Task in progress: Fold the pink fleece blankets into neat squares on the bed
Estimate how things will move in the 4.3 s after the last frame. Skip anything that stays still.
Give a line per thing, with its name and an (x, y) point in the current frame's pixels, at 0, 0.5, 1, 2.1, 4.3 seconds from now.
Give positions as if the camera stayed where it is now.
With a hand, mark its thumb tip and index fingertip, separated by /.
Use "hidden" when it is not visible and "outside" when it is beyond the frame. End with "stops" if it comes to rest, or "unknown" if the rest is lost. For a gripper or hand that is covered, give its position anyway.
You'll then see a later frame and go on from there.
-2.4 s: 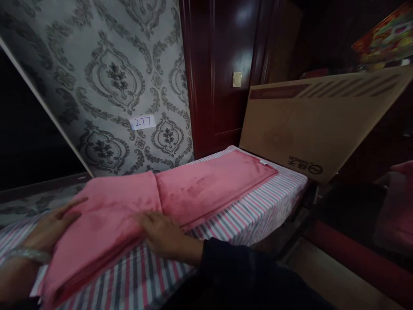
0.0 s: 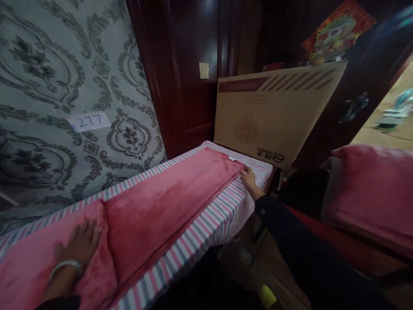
pink fleece blanket: (137, 231) (141, 236) (144, 223) (144, 222) (131, 218)

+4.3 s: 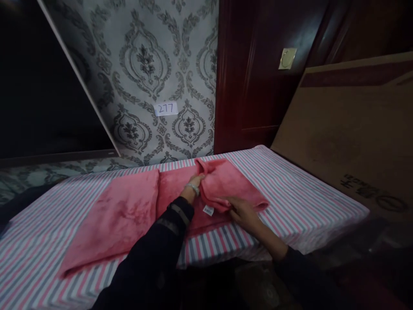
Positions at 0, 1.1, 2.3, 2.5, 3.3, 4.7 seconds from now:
pink fleece blanket: (174, 189) (168, 189) (179, 204) (173, 195) (170, 202) (169, 205)
right hand: (233, 211)/(217, 198) (197, 231)/(189, 214) (217, 167)/(218, 162) (221, 184)/(222, 173) (212, 206)/(209, 196) (190, 226)/(189, 210)

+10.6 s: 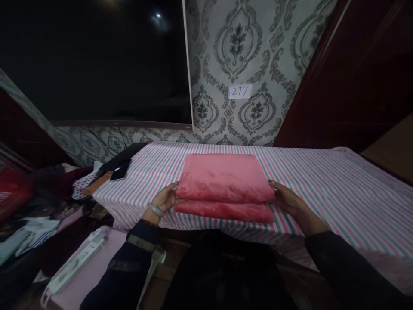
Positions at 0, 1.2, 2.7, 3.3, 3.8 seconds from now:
left hand: (181, 183)/(185, 183) (194, 151)/(191, 150) (209, 187)/(204, 172) (207, 185)/(203, 172) (223, 207)/(222, 188)
right hand: (266, 182)/(265, 182) (254, 167)/(255, 162) (224, 185)/(226, 173) (228, 191)/(228, 179) (208, 174)/(205, 164)

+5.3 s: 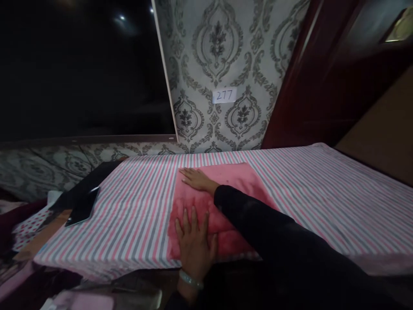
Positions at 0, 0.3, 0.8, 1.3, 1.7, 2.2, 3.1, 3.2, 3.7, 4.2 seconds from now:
left hand: (212, 233)/(208, 210) (211, 231)/(208, 210) (242, 204)/(245, 190) (246, 173)/(246, 167) (243, 166)/(240, 161) (242, 195)/(242, 185) (218, 177)/(216, 169) (215, 184)/(212, 174) (210, 232)/(209, 209) (210, 233)/(210, 210)
right hand: (182, 180)/(179, 171) (218, 200)/(211, 185) (235, 222)/(227, 201) (236, 222)/(228, 201) (236, 221)/(228, 201) (227, 230)/(215, 208) (223, 237)/(211, 214) (224, 238)/(212, 214) (188, 202)/(182, 188) (184, 177)/(183, 172)

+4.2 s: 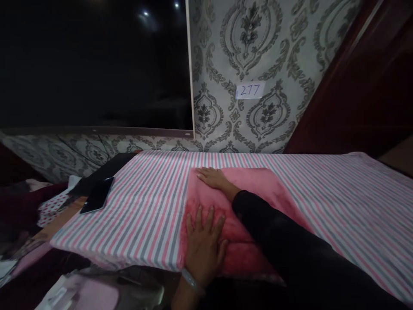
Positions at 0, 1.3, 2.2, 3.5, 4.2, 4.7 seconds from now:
pink fleece blanket: (237, 215) (243, 211) (251, 219) (253, 216) stops
left hand: (223, 240)/(224, 214) (193, 234)/(194, 209) (202, 244)/(201, 218) (268, 253)/(263, 224) (258, 222)/(261, 216) (237, 185)/(238, 174)
right hand: (197, 175)/(196, 169) (295, 240)/(291, 212) (301, 250)/(289, 224) (264, 214)/(258, 193) (243, 235)/(236, 212) (245, 236)/(234, 215)

